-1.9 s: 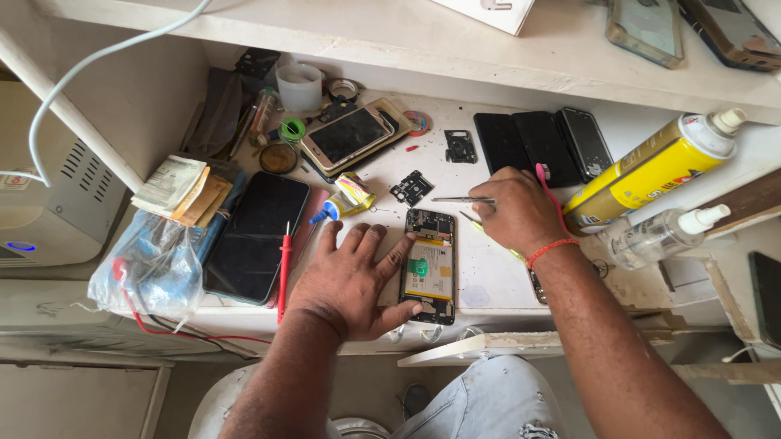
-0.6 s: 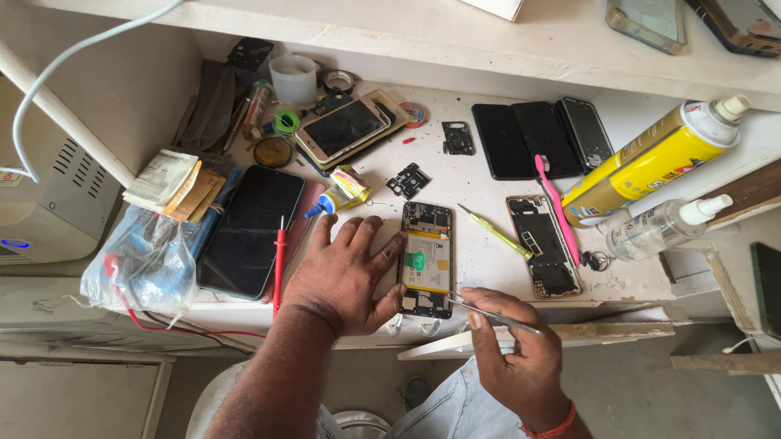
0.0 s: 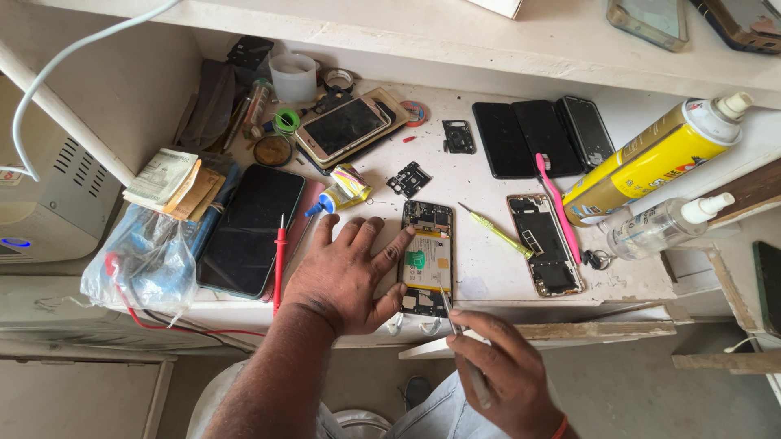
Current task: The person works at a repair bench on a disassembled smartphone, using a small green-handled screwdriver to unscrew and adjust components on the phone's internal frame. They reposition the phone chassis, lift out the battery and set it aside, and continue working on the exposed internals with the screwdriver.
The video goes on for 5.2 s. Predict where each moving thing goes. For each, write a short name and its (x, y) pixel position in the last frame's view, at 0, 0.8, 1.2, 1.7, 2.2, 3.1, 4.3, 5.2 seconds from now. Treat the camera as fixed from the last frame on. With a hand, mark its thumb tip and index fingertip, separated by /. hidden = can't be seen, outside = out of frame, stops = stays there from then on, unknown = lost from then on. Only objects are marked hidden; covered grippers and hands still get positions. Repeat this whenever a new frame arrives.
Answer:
metal tweezers: (465, 345) (459, 330) (462, 331) (470, 348) (474, 287) (558, 239) (550, 188) (519, 222)
phone battery with yellow edges: (427, 261) (427, 261) (427, 261) (427, 261) (427, 261) (508, 240) (498, 196) (497, 201)
left hand: (402, 289)/(405, 227) (408, 293)/(403, 233) (403, 286)/(414, 224) (397, 283)/(411, 237) (400, 284)/(408, 236) (400, 285)/(388, 238) (388, 281)/(384, 239) (385, 282)/(381, 240)
right hand: (455, 348)/(456, 337) (451, 334)/(453, 330) (449, 328)/(454, 325) (456, 348)/(461, 344) (449, 297)/(447, 312) (537, 249)/(536, 279) (525, 195)/(528, 201) (496, 230)/(498, 229)

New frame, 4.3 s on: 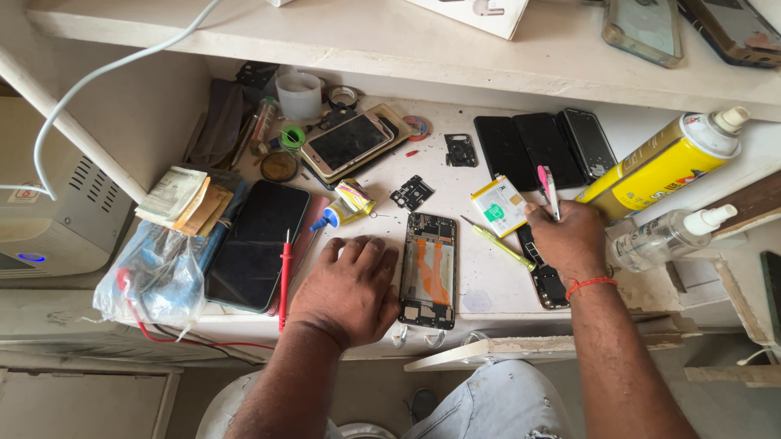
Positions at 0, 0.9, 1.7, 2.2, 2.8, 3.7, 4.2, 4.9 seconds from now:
metal tweezers: (553, 199) (523, 234) (493, 280) (480, 262) (488, 256) stops
opened smartphone chassis: (428, 271) (428, 271) (428, 271) (428, 271) (428, 271) (436, 251) stops
left hand: (392, 294)/(388, 251) (389, 294)/(385, 252) (401, 295)/(387, 252) (414, 307)/(388, 251) (407, 294)/(388, 251) (390, 287)/(384, 252) stops
right hand: (528, 206)/(532, 212) (500, 242)/(502, 240) (475, 295)/(474, 277) (482, 278)/(486, 266) (442, 326)/(445, 284) (474, 304)/(454, 273) (456, 304)/(453, 271) (424, 320)/(415, 282)

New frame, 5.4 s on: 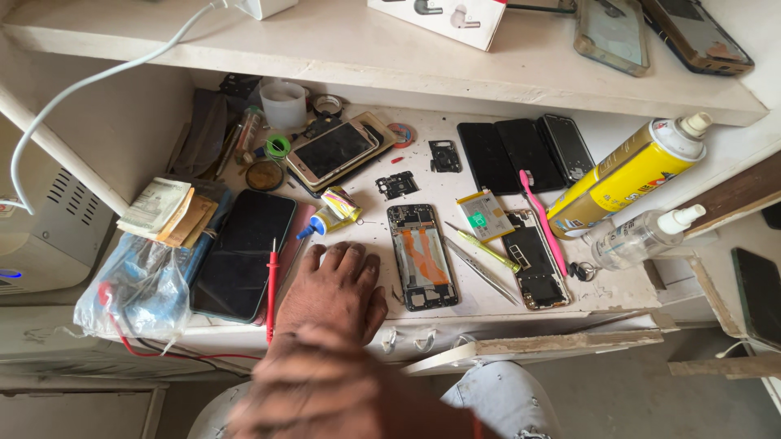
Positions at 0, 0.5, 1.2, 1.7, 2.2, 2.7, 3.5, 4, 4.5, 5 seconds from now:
green-handled screwdriver: (484, 248) (483, 245) (507, 262) (501, 267) (506, 260) (504, 268) (495, 264) (491, 260) stops
left hand: (377, 297)/(369, 263) (381, 294)/(371, 260) (398, 281)/(372, 255) (405, 288)/(369, 258) (388, 289)/(368, 259) (397, 290)/(369, 263) stops
right hand: outside (494, 256)/(498, 253) (496, 269)/(491, 253) (487, 266)/(490, 265) (478, 270)/(558, 232) (476, 280)/(545, 242) (471, 279)/(523, 233) (471, 278)/(511, 226) stops

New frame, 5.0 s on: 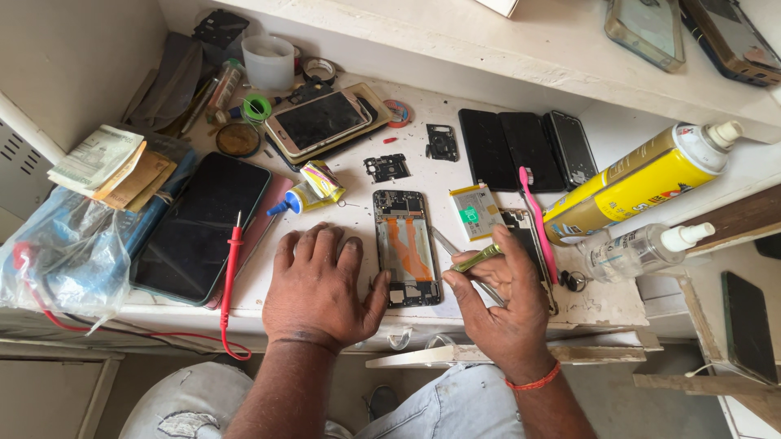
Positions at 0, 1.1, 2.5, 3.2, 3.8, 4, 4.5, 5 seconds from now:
right hand: (452, 277)/(500, 224) (459, 275)/(509, 221) (460, 275)/(505, 219) (457, 267)/(490, 223) (464, 266)/(482, 220) (457, 277)/(487, 227) (460, 270)/(498, 226) (458, 265)/(491, 221)

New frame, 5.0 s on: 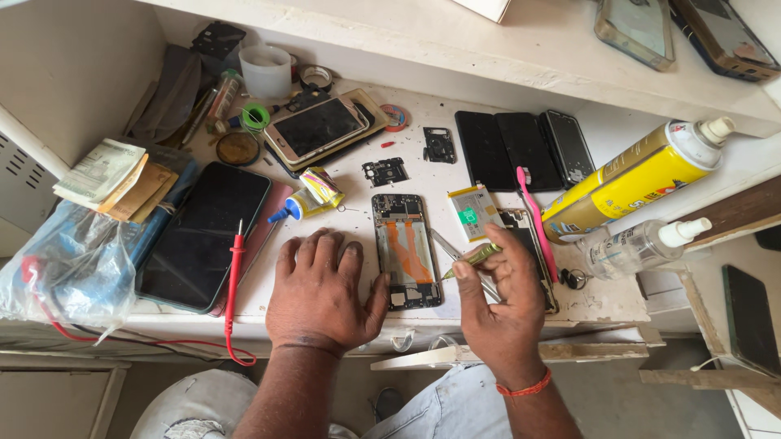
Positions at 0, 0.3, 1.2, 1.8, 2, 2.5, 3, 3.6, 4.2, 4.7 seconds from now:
right hand: (459, 267)/(490, 222) (460, 266)/(491, 221) (470, 271)/(501, 227) (477, 269)/(511, 223) (469, 268)/(501, 222) (471, 270)/(499, 223) (473, 266)/(503, 221) (470, 263)/(507, 214) stops

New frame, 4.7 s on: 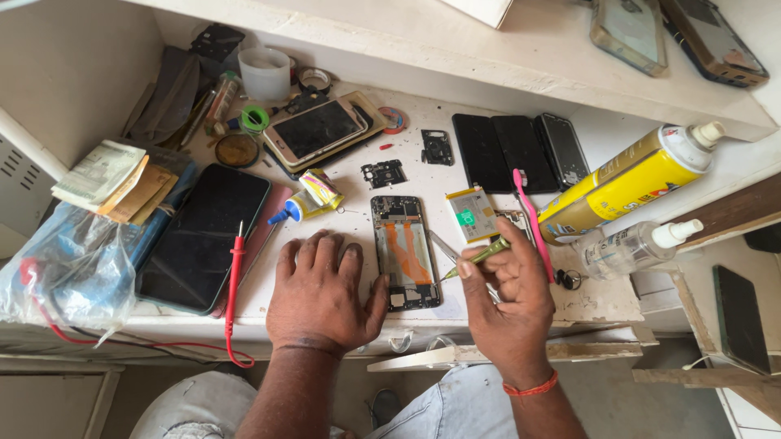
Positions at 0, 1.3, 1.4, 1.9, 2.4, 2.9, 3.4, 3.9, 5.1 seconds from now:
green-handled screwdriver: (475, 259) (483, 255) (484, 254) (485, 252) (503, 272) (479, 282) (474, 282) stops
right hand: (465, 267)/(504, 217) (475, 264)/(518, 217) (476, 261)/(520, 215) (478, 257)/(516, 234) (499, 273)/(550, 232) (476, 282)/(503, 242) (467, 287)/(492, 240) (459, 290)/(479, 245) (465, 285)/(486, 239)

